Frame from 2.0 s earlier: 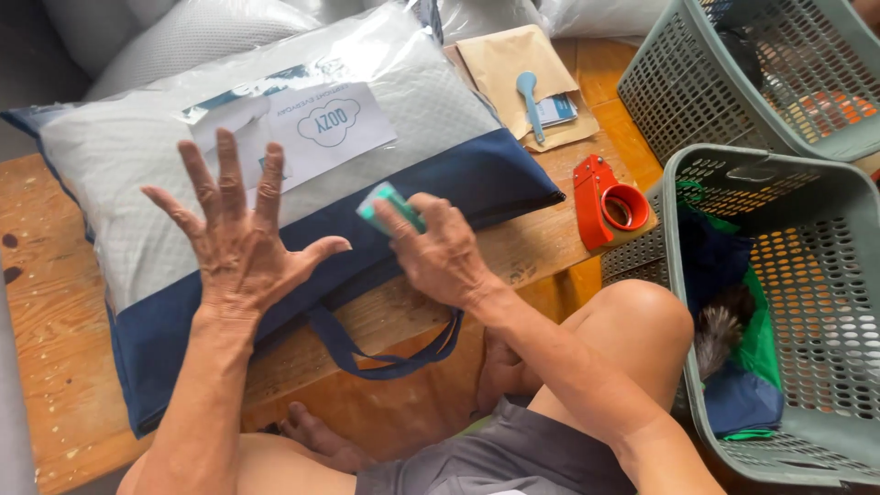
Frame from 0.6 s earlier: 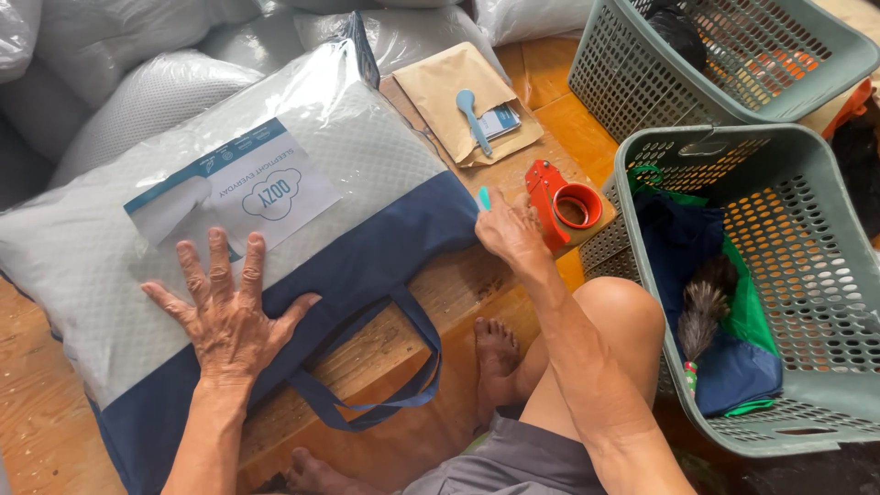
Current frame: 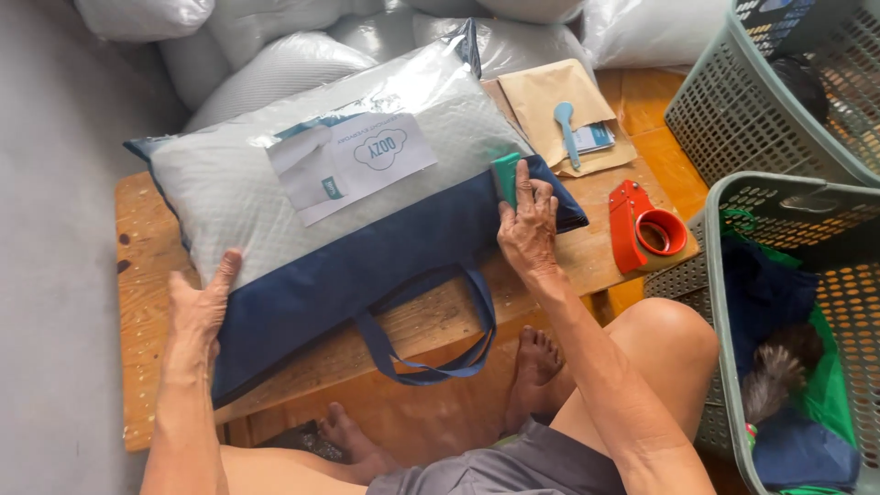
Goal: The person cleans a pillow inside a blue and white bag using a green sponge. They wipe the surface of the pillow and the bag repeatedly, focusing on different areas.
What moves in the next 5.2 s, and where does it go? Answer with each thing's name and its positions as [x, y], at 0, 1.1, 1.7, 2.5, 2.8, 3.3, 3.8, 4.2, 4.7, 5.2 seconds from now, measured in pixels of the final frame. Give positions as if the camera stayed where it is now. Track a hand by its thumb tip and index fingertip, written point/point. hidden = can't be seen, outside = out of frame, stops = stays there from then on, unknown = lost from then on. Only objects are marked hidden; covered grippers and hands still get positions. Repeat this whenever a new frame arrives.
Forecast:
pillow in blue and clear bag: [351, 209] [349, 229] [351, 231] [347, 221] [341, 225] [340, 231] [337, 231] [327, 241] [326, 239] [321, 245]
green sponge: [507, 179] [340, 302] [330, 308] [359, 325] [361, 255] [308, 384] [277, 294] [319, 130] [211, 258] [189, 333]
left hand: [241, 250]/[168, 268] [245, 365]/[314, 323] [274, 307]/[238, 326] [278, 329]/[292, 320] [275, 340]/[278, 325] [238, 365]/[278, 320] [209, 394]/[239, 332] [185, 405]/[239, 333] [184, 407]/[243, 335] [192, 391]/[241, 336]
right hand: [505, 204]/[523, 160] [370, 315]/[342, 288] [348, 328]/[316, 294] [378, 337]/[359, 298] [386, 276]/[370, 237] [334, 380]/[301, 364] [302, 305]/[282, 271] [323, 161]/[316, 124] [246, 268]/[215, 252] [215, 330]/[184, 315]

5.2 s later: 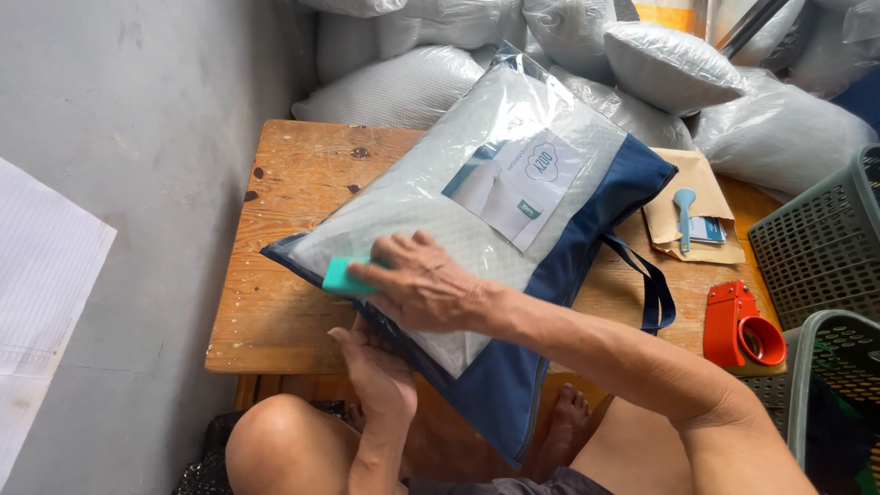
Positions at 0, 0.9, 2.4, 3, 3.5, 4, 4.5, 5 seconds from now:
pillow in blue and clear bag: [484, 241] [477, 238] [493, 243] [494, 236] [490, 234] [487, 230] [485, 229] [477, 215]
green sponge: [352, 278] [381, 168] [400, 224] [442, 384] [415, 342] [526, 252] [484, 410] [525, 245]
left hand: [337, 331]/[375, 296] [424, 309]/[377, 285] [404, 307]/[387, 289] [345, 329]/[380, 302] [369, 320]/[374, 330] [405, 324]/[410, 337] [400, 321]/[406, 322] [437, 324]/[432, 328]
right hand: [374, 283]/[354, 260] [391, 180]/[390, 171] [423, 247]/[409, 204] [467, 379]/[445, 358] [450, 358]/[411, 336] [523, 287]/[533, 243] [513, 423]/[478, 384] [527, 271]/[538, 230]

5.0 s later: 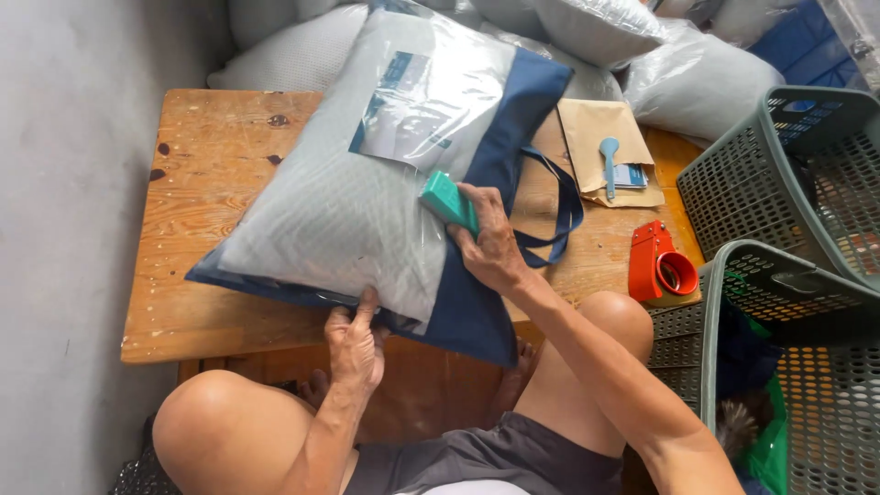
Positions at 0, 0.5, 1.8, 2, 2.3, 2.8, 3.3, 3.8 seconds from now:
pillow in blue and clear bag: [401, 176] [401, 155] [395, 164] [388, 157] [390, 165] [400, 153] [411, 152] [385, 157]
green sponge: [448, 201] [420, 310] [333, 304] [345, 167] [324, 279] [448, 216] [455, 216] [389, 68]
left hand: [371, 290]/[368, 295] [359, 278]/[375, 294] [373, 304]/[366, 297] [379, 304]/[372, 295] [372, 307]/[374, 311] [434, 171]/[397, 125] [428, 208]/[401, 172] [335, 291]/[347, 286]
right hand: [454, 227]/[459, 184] [437, 318]/[424, 290] [354, 313]/[336, 275] [365, 196]/[352, 157] [353, 278]/[326, 251] [450, 239]/[464, 198] [453, 239]/[467, 200] [404, 86]/[397, 50]

